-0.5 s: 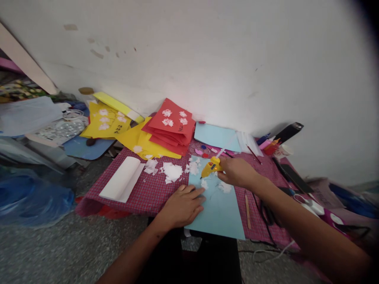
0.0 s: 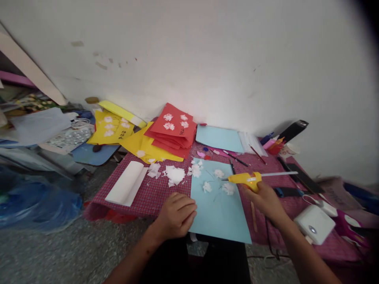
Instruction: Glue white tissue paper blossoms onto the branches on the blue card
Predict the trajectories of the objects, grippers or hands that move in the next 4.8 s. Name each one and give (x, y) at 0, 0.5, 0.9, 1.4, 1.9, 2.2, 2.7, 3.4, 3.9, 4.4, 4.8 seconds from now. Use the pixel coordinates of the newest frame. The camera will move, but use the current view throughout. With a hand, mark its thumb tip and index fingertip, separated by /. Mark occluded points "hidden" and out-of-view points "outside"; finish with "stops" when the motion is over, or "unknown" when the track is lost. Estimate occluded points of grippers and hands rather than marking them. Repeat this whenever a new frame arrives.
yellow hot glue gun: (247, 179) (251, 183) (255, 185) (254, 185) stops
small white tissue petal: hidden hidden (195, 164) (195, 162) (198, 174) (196, 179) (196, 179) (196, 181) (199, 177) stops
left hand: (192, 210)/(197, 206) (179, 176)/(183, 174) (194, 168)/(198, 164) (194, 166)/(195, 166) (198, 177)/(197, 176) (195, 181)/(196, 183) (191, 181)/(197, 182) (196, 182)/(197, 184) (200, 176)/(195, 177) (198, 173)/(194, 174) (197, 176)/(199, 176)

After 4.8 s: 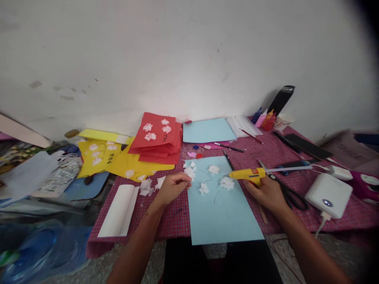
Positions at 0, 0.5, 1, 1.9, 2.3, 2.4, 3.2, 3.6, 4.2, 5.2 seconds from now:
small white tissue petal: (191, 183) (191, 182) (191, 183) (191, 187) (191, 187) (191, 188) (200, 187) (200, 187) hidden hidden
small white tissue petal: hidden hidden hidden hidden hidden hidden hidden hidden (180, 173) (191, 182)
left hand: (188, 183)/(191, 182) (190, 181)/(193, 178) (189, 187)/(194, 187) (188, 190)/(193, 184) (189, 189)/(192, 187) (189, 188)/(191, 188) (198, 186)/(198, 189) (198, 186)/(199, 189) (177, 174)/(181, 174) (188, 185)/(191, 184)

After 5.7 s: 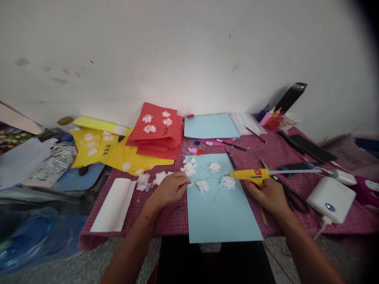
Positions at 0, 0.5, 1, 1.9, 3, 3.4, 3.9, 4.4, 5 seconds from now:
small white tissue petal: (191, 183) (189, 185) (191, 187) (193, 187) (196, 184) (199, 184) stops
left hand: (186, 184)/(192, 186) (185, 187)/(190, 184) (189, 188)/(187, 191) (191, 189)/(190, 192) (192, 188)/(190, 190) stops

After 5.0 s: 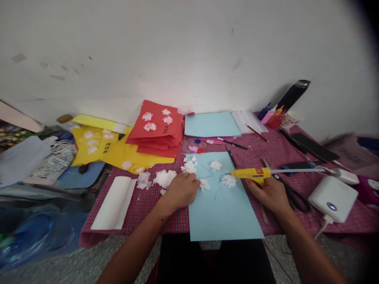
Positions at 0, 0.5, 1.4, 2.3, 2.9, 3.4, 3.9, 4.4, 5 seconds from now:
small white tissue petal: hidden hidden (191, 183) (193, 189) (194, 190) (194, 196) (195, 192) (197, 191) (199, 188)
left hand: (195, 188)/(195, 188) (177, 173)/(181, 173) (188, 183)/(189, 185) (191, 193)/(194, 187) (192, 193)/(192, 194) (193, 197)/(188, 198) (194, 199)/(193, 189) (195, 195)/(195, 197) (198, 192)/(197, 196)

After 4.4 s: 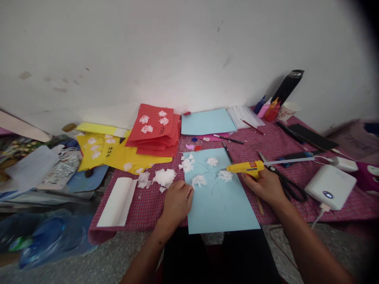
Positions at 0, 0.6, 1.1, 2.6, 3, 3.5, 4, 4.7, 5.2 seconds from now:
yellow hot glue gun: (248, 167) (247, 168) (247, 168) (222, 182) (219, 181) (219, 180) (220, 181) (218, 182) (239, 176)
left hand: (192, 191)/(192, 193) (194, 188)/(194, 192) (194, 187)/(194, 188) (191, 195)/(199, 187) (191, 195)/(198, 186) (191, 197)/(200, 192) (191, 196)/(199, 189) (191, 195)/(199, 186) (179, 182)/(182, 179)
right hand: (243, 174)/(248, 174) (244, 175)/(248, 174) (244, 175)/(248, 174) (227, 189)/(233, 186) (225, 188)/(231, 185) (228, 188)/(230, 185) (230, 188)/(232, 186) (228, 190)/(231, 187) (235, 185)/(239, 189)

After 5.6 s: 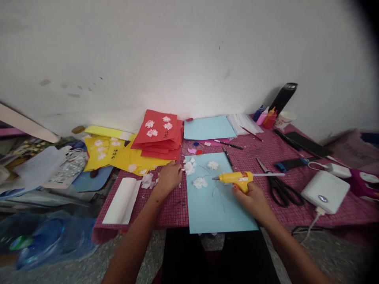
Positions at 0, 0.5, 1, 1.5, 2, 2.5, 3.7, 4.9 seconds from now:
yellow hot glue gun: (238, 178) (237, 180) (239, 181) (238, 182) (238, 182) (238, 182) (227, 192) (218, 190)
small white tissue petal: (183, 169) (195, 189) (202, 189) (202, 187) (201, 186) (200, 189) (200, 183) (199, 183)
left hand: (181, 170)/(180, 172) (192, 192)/(191, 195) (202, 193)/(199, 198) (203, 190)/(196, 198) (204, 189)/(196, 195) (200, 195)/(197, 196) (199, 186)/(196, 184) (198, 185)/(197, 184)
right hand: (234, 187)/(238, 190) (234, 188)/(240, 193) (235, 189)/(239, 193) (235, 190)/(235, 191) (234, 190)/(235, 192) (234, 190)/(239, 194) (231, 200)/(236, 197) (226, 198)/(226, 192)

